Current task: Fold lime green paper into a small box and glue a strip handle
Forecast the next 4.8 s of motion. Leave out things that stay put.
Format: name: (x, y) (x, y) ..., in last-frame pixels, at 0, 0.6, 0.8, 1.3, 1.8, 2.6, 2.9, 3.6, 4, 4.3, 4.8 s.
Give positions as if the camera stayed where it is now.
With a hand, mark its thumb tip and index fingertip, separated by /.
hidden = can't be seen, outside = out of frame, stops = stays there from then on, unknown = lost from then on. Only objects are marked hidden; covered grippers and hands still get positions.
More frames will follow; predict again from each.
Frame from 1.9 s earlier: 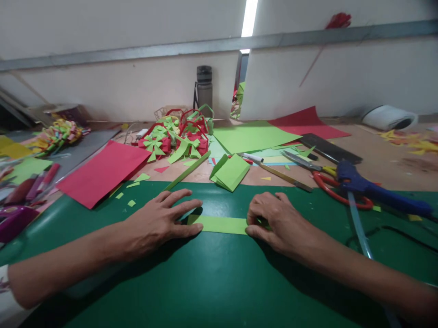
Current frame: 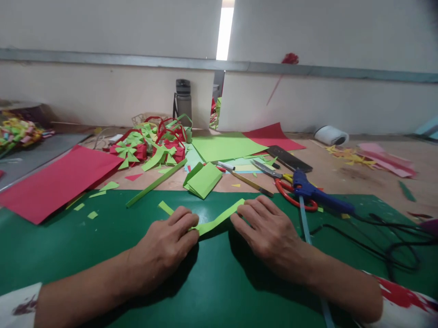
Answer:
left hand: (193, 236)/(194, 243) (195, 239)/(197, 240) (197, 236)/(197, 241) (197, 223)/(191, 235) (195, 219)/(189, 229) (194, 214)/(185, 228) (195, 217)/(187, 229) (192, 218)/(200, 217) (204, 235)/(218, 229) (199, 235)/(208, 231) (185, 235)/(190, 233)
right hand: (241, 222)/(233, 220) (240, 228)/(242, 238) (240, 230)/(242, 242) (244, 226)/(251, 238) (243, 222)/(251, 235) (244, 220)/(254, 233) (243, 220)/(254, 232) (245, 220)/(241, 223) (234, 237)/(223, 231) (245, 236)/(237, 234) (260, 234)/(253, 233)

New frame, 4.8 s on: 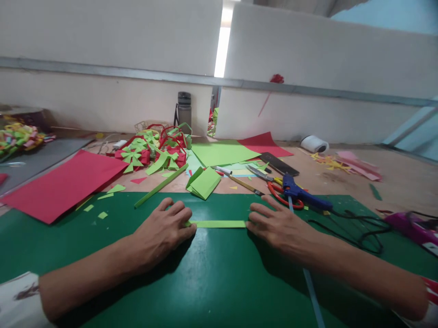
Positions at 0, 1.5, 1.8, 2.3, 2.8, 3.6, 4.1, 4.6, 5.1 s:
left hand: (190, 231)/(195, 229) (206, 229)/(212, 229) (198, 225)/(197, 225) (196, 224)/(191, 233) (178, 220)/(176, 229) (179, 215)/(174, 225) (179, 218)/(175, 225) (190, 227)/(211, 227) (161, 227)/(176, 227)
right hand: (255, 228)/(249, 228) (220, 223)/(217, 224) (221, 223)/(215, 224) (213, 223)/(216, 230) (212, 220)/(216, 229) (212, 217)/(217, 224) (212, 219)/(217, 223) (219, 218)/(218, 219) (219, 217)/(219, 220)

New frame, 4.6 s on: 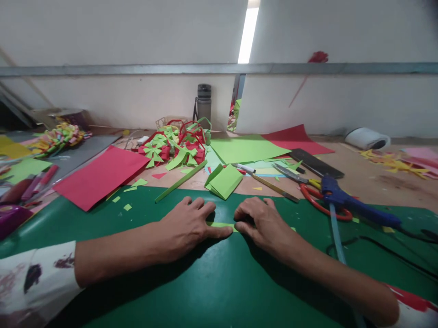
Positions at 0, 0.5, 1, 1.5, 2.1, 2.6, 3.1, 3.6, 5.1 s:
lime green paper strip: (231, 226) (229, 227) (233, 227) (234, 224) (236, 229) (238, 206) (239, 222) (243, 214) (212, 204)
left hand: (209, 231)/(232, 233) (180, 227)/(194, 228) (219, 234)/(217, 234) (220, 227)/(219, 229) (221, 240)/(224, 240) (183, 204)/(189, 212) (224, 222)/(225, 227) (206, 209)/(207, 220) (199, 205)/(198, 215)
right hand: (240, 224)/(239, 225) (241, 222)/(241, 226) (240, 223)/(244, 231) (249, 227)/(245, 233) (249, 232)/(239, 238) (276, 206)/(263, 213) (249, 222)/(245, 222) (277, 219)/(263, 224) (296, 211)/(286, 210)

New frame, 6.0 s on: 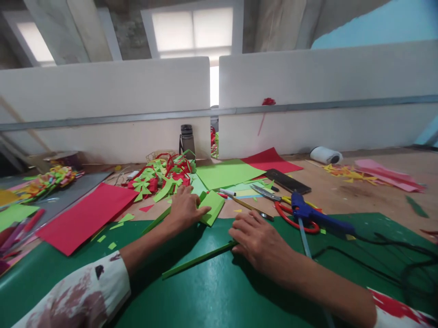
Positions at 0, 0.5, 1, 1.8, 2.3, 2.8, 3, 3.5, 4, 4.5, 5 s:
lime green paper strip: (214, 253) (223, 219) (221, 218) (216, 215) stops
lime green folded paper strip: (159, 220) (159, 220) (159, 220) (159, 220) (159, 220) (159, 220) (159, 220) (175, 198) (215, 247) (222, 232) (239, 222)
small lime green folded paper box: (211, 207) (208, 190) (222, 227) (218, 232) (211, 220) (200, 247) (201, 233) stops
left hand: (208, 208)/(200, 209) (194, 198)/(194, 204) (199, 232)/(198, 238) (205, 239)/(210, 241) (202, 228)/(208, 231) (201, 230)/(210, 224) (196, 214)/(199, 205) (177, 202)/(177, 204) (217, 237)/(220, 253) (215, 257)/(213, 269) (226, 254)/(224, 269)
right hand: (235, 242)/(235, 239) (244, 222)/(243, 225) (229, 246)/(227, 239) (228, 252)/(229, 258) (241, 233)/(233, 224) (236, 234)/(230, 211) (236, 234)/(230, 214) (238, 235)/(230, 216) (228, 228)/(222, 219) (230, 211)/(232, 220) (219, 244)/(215, 248)

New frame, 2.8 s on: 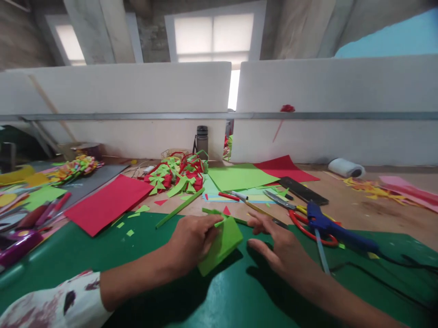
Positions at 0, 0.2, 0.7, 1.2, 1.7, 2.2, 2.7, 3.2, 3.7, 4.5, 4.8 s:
lime green folded paper strip: (181, 208) (181, 208) (191, 196) (233, 245) (241, 232) (257, 224) (274, 211) (287, 207) (251, 220) (242, 224) (242, 224)
small lime green folded paper box: (221, 243) (222, 230) (222, 230) (222, 230) (222, 230) (222, 230) (222, 230) (225, 239) (229, 227) (238, 221) (250, 214)
blue hot glue gun: (324, 223) (324, 223) (324, 223) (324, 223) (324, 223) (324, 223) (324, 223) (324, 223) (324, 223) (319, 221) (303, 212)
left hand: (218, 229)/(225, 224) (212, 212)/(214, 204) (192, 200)/(191, 202) (235, 236)/(237, 252) (232, 255)/(229, 267) (243, 254)/(240, 268) (224, 213)/(222, 211) (230, 229)/(230, 224) (224, 216)/(214, 216) (234, 219)/(234, 215) (243, 218)/(243, 213)
right hand: (252, 237)/(246, 213) (250, 237)/(244, 217) (253, 238)/(245, 218) (249, 228)/(239, 220) (249, 212)/(249, 222) (237, 244)/(232, 247) (253, 214)/(255, 227) (262, 210)/(263, 221) (255, 219)/(264, 232) (328, 228)/(326, 219) (310, 222)/(310, 212)

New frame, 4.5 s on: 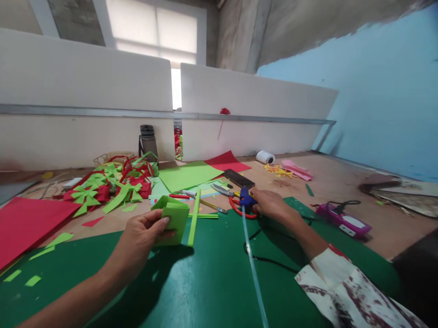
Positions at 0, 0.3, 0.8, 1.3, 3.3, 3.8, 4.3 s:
small lime green folded paper box: (171, 220) (184, 210) (166, 204) (140, 192) (136, 204) stops
blue hot glue gun: (247, 200) (236, 195) (226, 185) (220, 176) (198, 184) (192, 181) (187, 178)
left hand: (175, 218)/(176, 213) (183, 214)/(185, 210) (174, 211)/(179, 205) (148, 203)/(143, 195) (156, 209)/(159, 202) stops
right hand: (253, 203)/(252, 196) (241, 202)/(242, 194) (220, 197)/(225, 208) (210, 192)/(213, 190) (192, 192)/(195, 187) unknown

